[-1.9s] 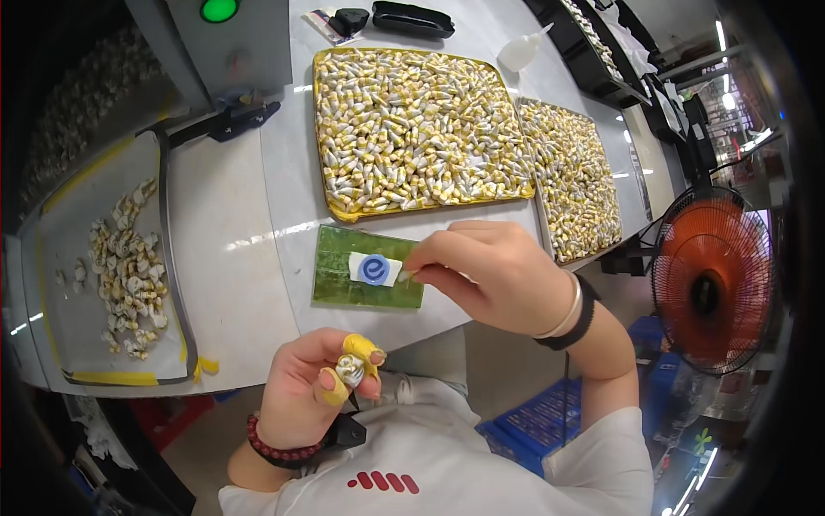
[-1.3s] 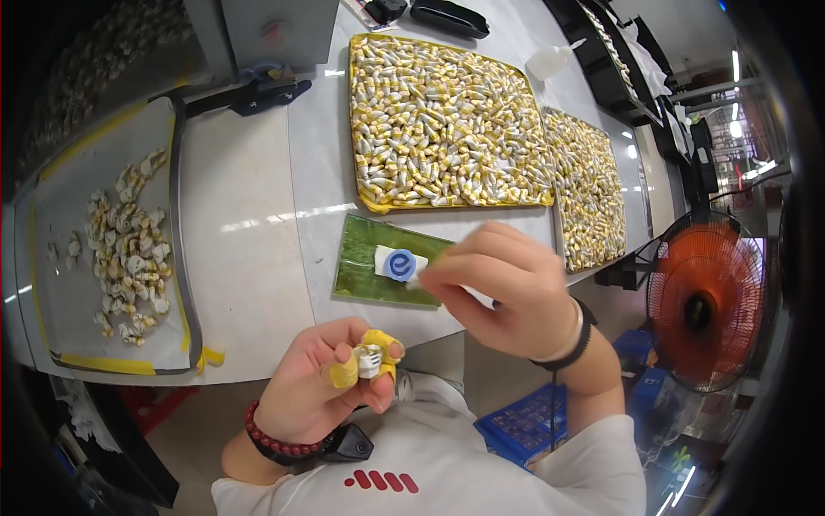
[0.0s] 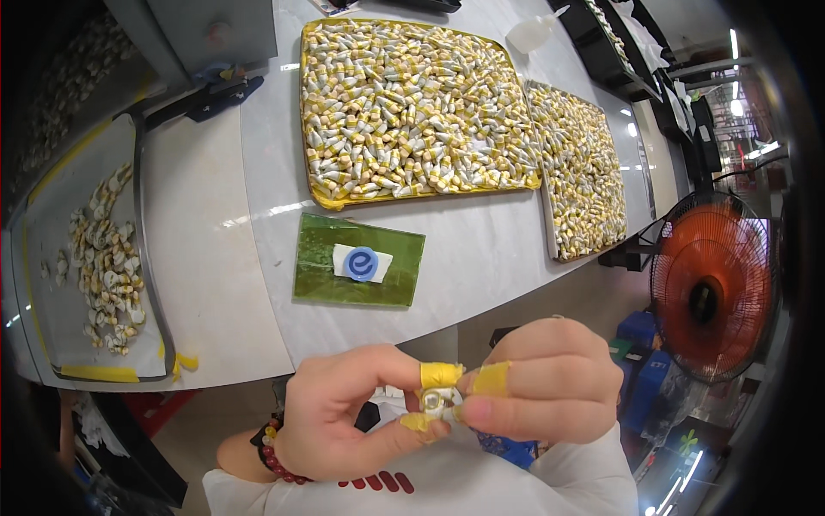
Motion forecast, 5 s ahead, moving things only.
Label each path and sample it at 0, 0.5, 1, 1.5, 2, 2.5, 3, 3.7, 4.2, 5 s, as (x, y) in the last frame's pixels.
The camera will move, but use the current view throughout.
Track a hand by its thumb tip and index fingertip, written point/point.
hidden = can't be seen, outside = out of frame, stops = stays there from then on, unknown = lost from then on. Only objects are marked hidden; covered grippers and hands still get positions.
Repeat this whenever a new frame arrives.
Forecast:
white and gold figurine torso: (436, 401) (364, 384) (356, 405) (332, 435) (293, 404) (377, 421) (402, 434) (400, 410) (416, 421) hidden
small white and gold figurine arm: (454, 412) (371, 401) (367, 422) (355, 450) (318, 416) (405, 430) (428, 438) (413, 432) (428, 441) hidden
small white and gold figurine arm: hidden (623, 204) (570, 220) (483, 244) (364, 276) (399, 406) (421, 414) (416, 416) (433, 424) hidden
left hand: (434, 426)/(436, 379) (364, 408)/(369, 356) (358, 434)/(363, 381) (345, 464)/(339, 407) (307, 439)/(295, 375) (397, 428)/(370, 398) (416, 438)/(396, 411) (424, 426)/(402, 387) (421, 447)/(395, 373) (117, 78)/(113, 62)
right hand: (476, 401)/(471, 393) (623, 211)/(630, 194) (600, 208)/(599, 196) (416, 289)/(413, 277) (394, 292)/(389, 282) (409, 404)/(410, 394) (419, 415)/(434, 417) (444, 421)/(445, 407) (427, 431)/(431, 420) (483, 361)/(485, 349)

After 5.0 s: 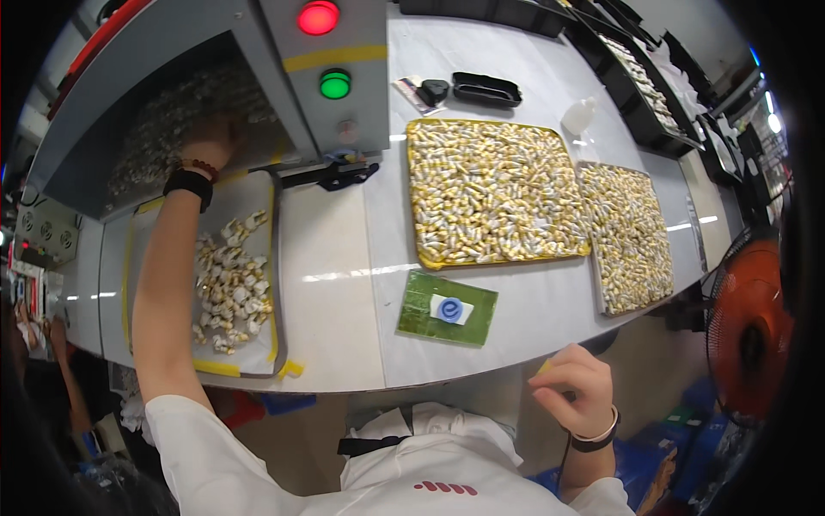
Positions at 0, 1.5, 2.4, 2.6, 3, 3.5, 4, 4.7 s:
white and gold figurine torso: hidden (414, 384) (418, 397) (436, 400) (449, 412) (457, 401) (454, 409) (433, 405)
small white and gold figurine arm: hidden (509, 321) (469, 348) (442, 384) (449, 394) (465, 408) (467, 424) (446, 417)
left hand: (239, 134)/(233, 119) (401, 390)/(438, 361) (394, 387)/(438, 393) (413, 385)/(455, 400) (431, 395)/(468, 408) (455, 423)/(467, 394) (470, 432)/(460, 390) (449, 420)/(438, 386)
right hand: (534, 392)/(536, 381) (521, 321)/(513, 305) (474, 350)/(468, 338) (470, 377)/(451, 367) (472, 389)/(459, 377) (483, 399)/(468, 380) (561, 367)/(558, 357) (631, 248)/(635, 241)

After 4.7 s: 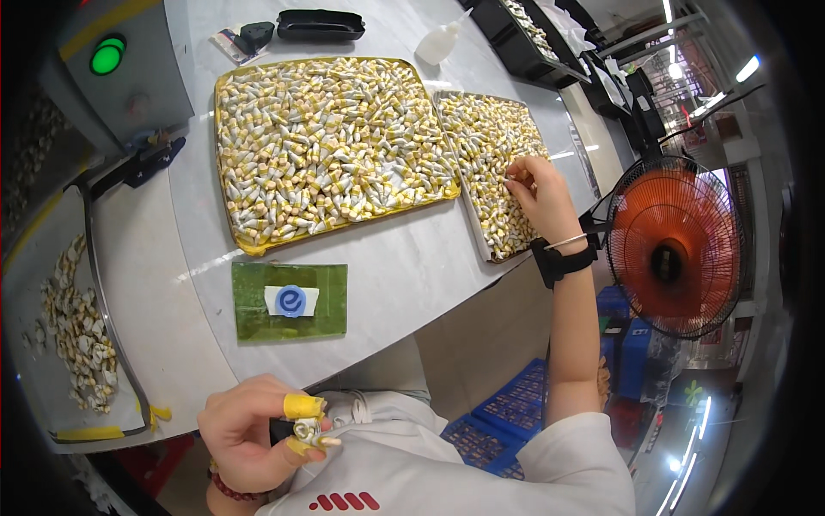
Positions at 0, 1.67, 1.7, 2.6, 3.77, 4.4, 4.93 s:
white and gold figurine torso: (307, 431) (263, 435) (263, 435) (338, 441) (336, 436) (367, 434) hidden
small white and gold figurine arm: (327, 441) (285, 447) (285, 447) (367, 450) (350, 458) (391, 452) hidden
small white and gold figurine arm: (507, 178) (304, 308) (305, 308) (351, 432) (350, 439) (388, 438) hidden
left hand: (331, 444)/(305, 405) (287, 451)/(259, 412) (287, 450)/(259, 413) (345, 442)/(334, 422) (341, 450)/(330, 407) (368, 456)/(350, 420) (28, 281)/(20, 258)
right hand: (512, 183)/(515, 174) (328, 314)/(312, 309) (330, 313)/(315, 309) (362, 427)/(361, 420) (370, 439)/(369, 428) (366, 440)/(360, 428) (429, 347)/(430, 330)

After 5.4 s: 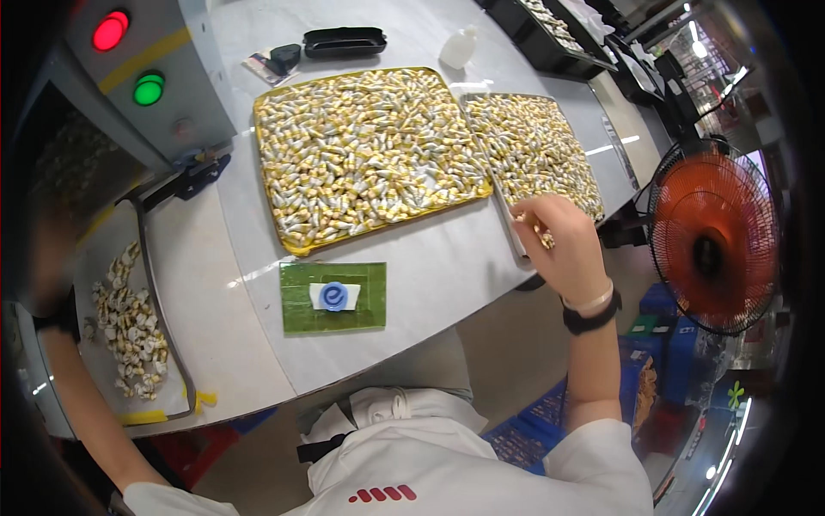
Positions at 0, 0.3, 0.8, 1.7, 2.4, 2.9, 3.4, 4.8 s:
white and gold figurine torso: hidden hidden (366, 409) (316, 393) (319, 400) (353, 399) (369, 411) (335, 414)
small white and gold figurine arm: hidden (457, 180) (448, 214) (378, 298) (335, 316) (349, 386) (369, 399) (353, 425)
left hand: (56, 224)/(51, 213) (173, 433)/(194, 411) (345, 419)/(389, 400) (307, 393)/(331, 365) (285, 398)/(344, 389) (330, 385)/(365, 398) (356, 402)/(381, 402) (349, 439)/(339, 396)
right hand: (516, 222)/(516, 212) (472, 182)/(473, 181) (476, 230)/(455, 214) (401, 306)/(390, 297) (367, 320)/(351, 312) (380, 387)/(360, 372) (390, 398)/(374, 385) (541, 176)/(543, 171)

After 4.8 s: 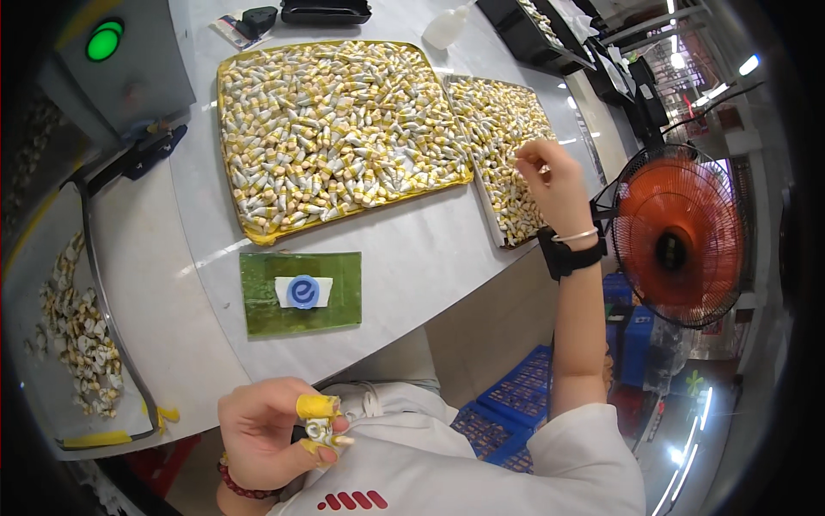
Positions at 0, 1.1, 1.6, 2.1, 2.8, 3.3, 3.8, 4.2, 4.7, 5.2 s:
white and gold figurine torso: (320, 430) (275, 438) (330, 448) (366, 456) (359, 431) (368, 439) (257, 455) hidden hidden hidden
small white and gold figurine arm: (342, 440) (301, 450) (359, 458) (388, 462) (383, 445) (384, 459) hidden hidden hidden hidden
small white and gold figurine arm: (516, 160) (305, 301) (346, 430) (368, 437) (374, 425) (383, 443) hidden hidden hidden hidden
left hand: (339, 456)/(322, 408) (303, 460)/(268, 413) (356, 456)/(317, 419) (347, 443)/(346, 434) (383, 441)/(359, 410) (367, 454)/(360, 411) (236, 451)/(224, 429) unknown
right hand: (522, 165)/(524, 160) (340, 307)/(322, 300) (365, 423)/(351, 417) (375, 440)/(380, 434) (387, 428)/(383, 422) (388, 457)/(390, 433) (379, 434)/(374, 415) (427, 373)/(431, 362) (466, 188)/(472, 182) (425, 154)/(425, 150)

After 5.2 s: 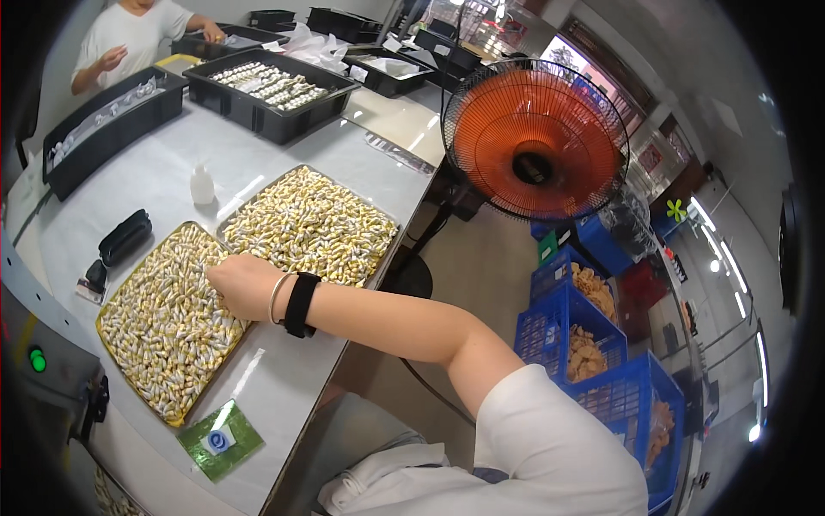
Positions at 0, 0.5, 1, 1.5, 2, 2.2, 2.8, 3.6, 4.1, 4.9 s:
white and gold figurine torso: hidden outside outside outside (272, 512) (268, 513) outside outside outside outside
small white and gold figurine arm: (206, 268) (209, 402) (211, 445) (215, 463) (246, 504) (261, 503) outside outside outside outside
small white and gold figurine arm: hidden hidden hidden hidden hidden hidden (284, 246) (228, 412) (213, 450) (265, 508)
left hand: outside outside/(269, 508) outside/(265, 505) outside/(264, 505) (250, 512)/(278, 510) (260, 509)/(280, 502) outside/(276, 508) outside/(256, 515) outside/(230, 514) outside/(255, 506)
right hand: (227, 295)/(225, 292) (223, 398)/(214, 388) (232, 442)/(224, 439) (231, 462)/(213, 462) (263, 499)/(239, 498) (265, 498)/(242, 497) (289, 248)/(283, 239) (237, 402)/(222, 401) (231, 442)/(215, 444) (278, 505)/(256, 504)

